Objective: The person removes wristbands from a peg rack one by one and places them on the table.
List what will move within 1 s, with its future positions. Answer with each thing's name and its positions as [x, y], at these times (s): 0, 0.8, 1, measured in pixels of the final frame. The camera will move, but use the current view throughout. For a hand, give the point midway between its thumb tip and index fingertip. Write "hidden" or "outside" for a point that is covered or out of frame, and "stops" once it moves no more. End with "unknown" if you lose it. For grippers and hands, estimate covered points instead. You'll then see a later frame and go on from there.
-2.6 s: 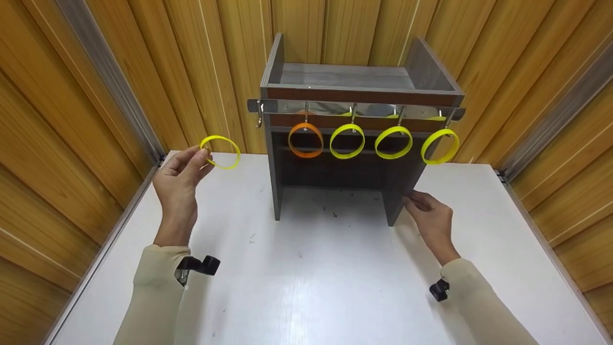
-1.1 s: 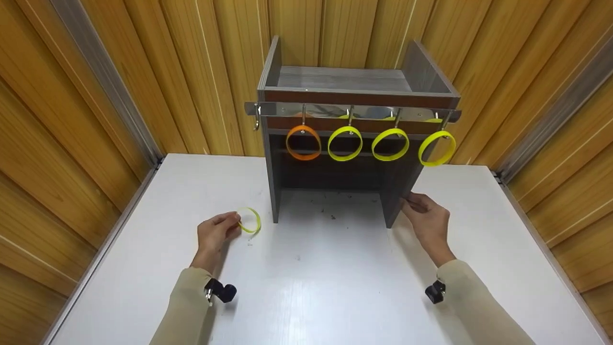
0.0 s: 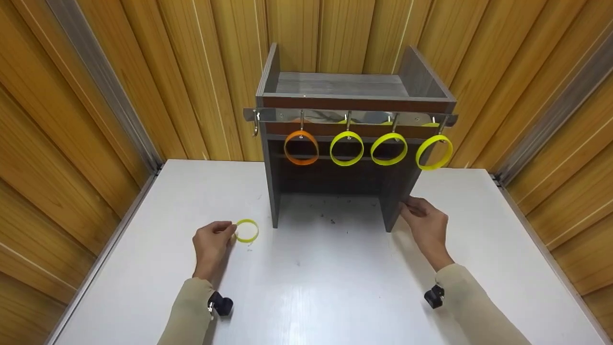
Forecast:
left hand: [238, 228] [259, 188] [266, 178]

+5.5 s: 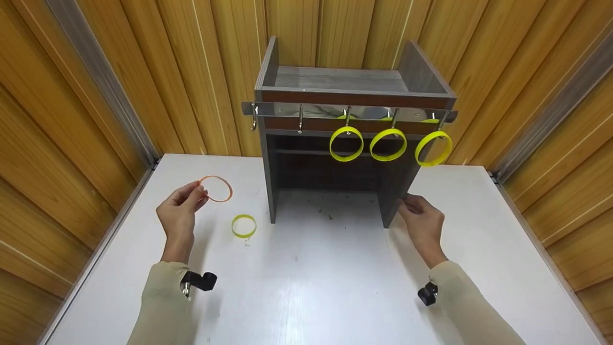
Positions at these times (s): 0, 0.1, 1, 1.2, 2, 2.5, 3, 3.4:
orange wristband: [216, 189] [214, 193] [215, 219] [216, 221] stops
left hand: [205, 187] [204, 191] [205, 217] [206, 220] [214, 215] [234, 192] [266, 180] unknown

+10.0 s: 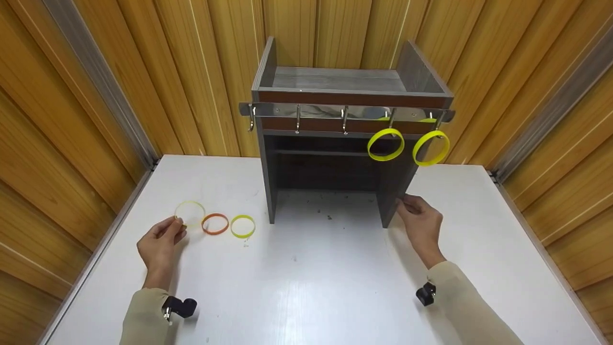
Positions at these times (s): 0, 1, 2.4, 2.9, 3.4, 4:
left hand: [183, 222] [181, 229] [209, 199] [240, 192] [275, 181] [315, 167]

